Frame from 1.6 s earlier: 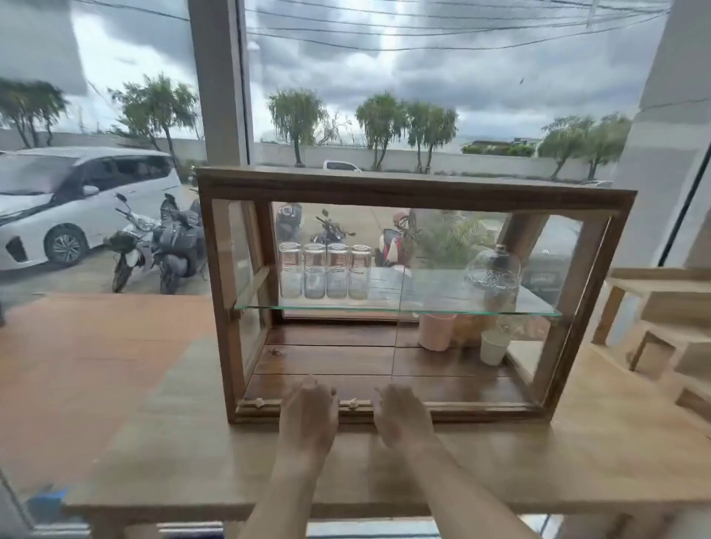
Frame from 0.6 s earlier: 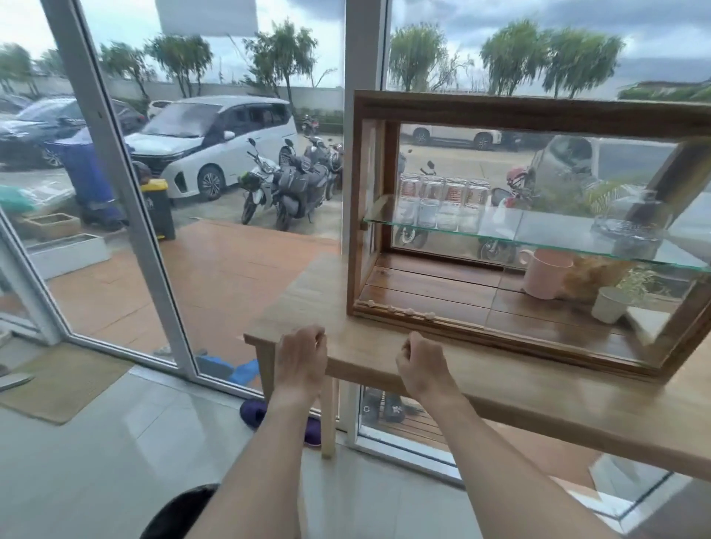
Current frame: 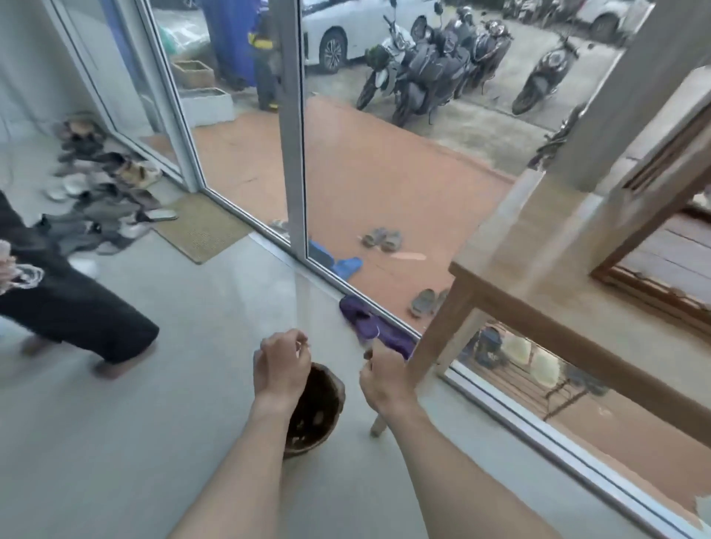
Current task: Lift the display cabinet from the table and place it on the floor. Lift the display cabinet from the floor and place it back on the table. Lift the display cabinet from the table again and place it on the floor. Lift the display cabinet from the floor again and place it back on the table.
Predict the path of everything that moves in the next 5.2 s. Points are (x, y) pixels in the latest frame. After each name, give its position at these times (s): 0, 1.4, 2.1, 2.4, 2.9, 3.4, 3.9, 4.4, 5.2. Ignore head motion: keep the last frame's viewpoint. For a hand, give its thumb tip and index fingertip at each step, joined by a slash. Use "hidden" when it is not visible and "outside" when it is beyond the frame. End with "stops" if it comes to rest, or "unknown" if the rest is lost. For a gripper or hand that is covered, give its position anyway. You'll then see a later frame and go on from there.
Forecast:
left hand: (303, 346)/(306, 341) (679, 267)/(676, 278) (702, 302)/outside (665, 291)/(671, 296) (396, 244)/(399, 251) (287, 326)/(289, 326) (315, 283)/(321, 293) (520, 227)/(529, 232) (668, 261)/(660, 270)
right hand: (373, 365)/(365, 361) outside outside outside (445, 259)/(437, 256) (336, 331)/(327, 324) (391, 287)/(384, 290) (637, 265)/(620, 267) (697, 286)/(678, 286)

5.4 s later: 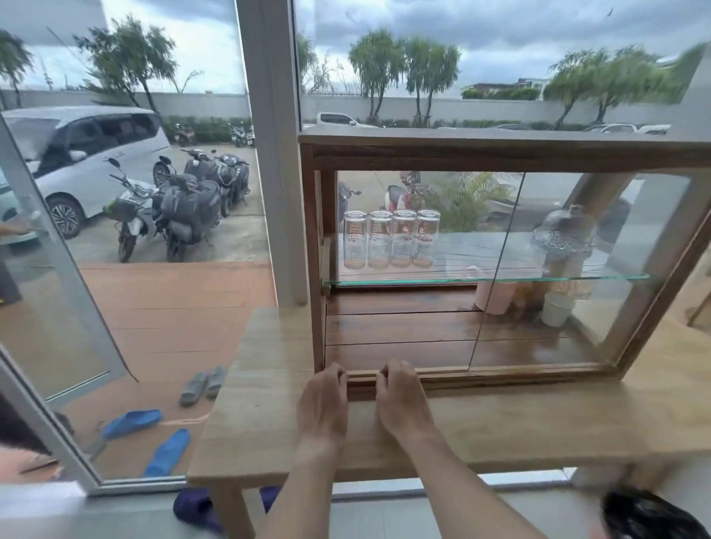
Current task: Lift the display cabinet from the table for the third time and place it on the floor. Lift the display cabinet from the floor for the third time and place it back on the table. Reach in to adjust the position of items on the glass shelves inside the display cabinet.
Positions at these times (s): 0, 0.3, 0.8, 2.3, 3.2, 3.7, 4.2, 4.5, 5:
sliding glass cabinet door: (572, 272) (572, 272) (572, 272) (572, 272) (572, 272) (567, 276) (573, 277) (560, 277) (491, 279)
left hand: (343, 369)/(347, 377) (291, 391)/(290, 393) outside outside (436, 453)/(413, 432) (423, 432)/(400, 398) (427, 442)/(401, 406) (430, 441)/(402, 402) (424, 431)/(401, 399)
right hand: (384, 371)/(380, 378) (331, 393)/(342, 404) (91, 503)/(102, 506) (129, 516)/(119, 534) (657, 270)/(653, 254) (613, 263)/(668, 224) (612, 260)/(666, 223) (600, 262)/(654, 224) (526, 265)/(580, 228)

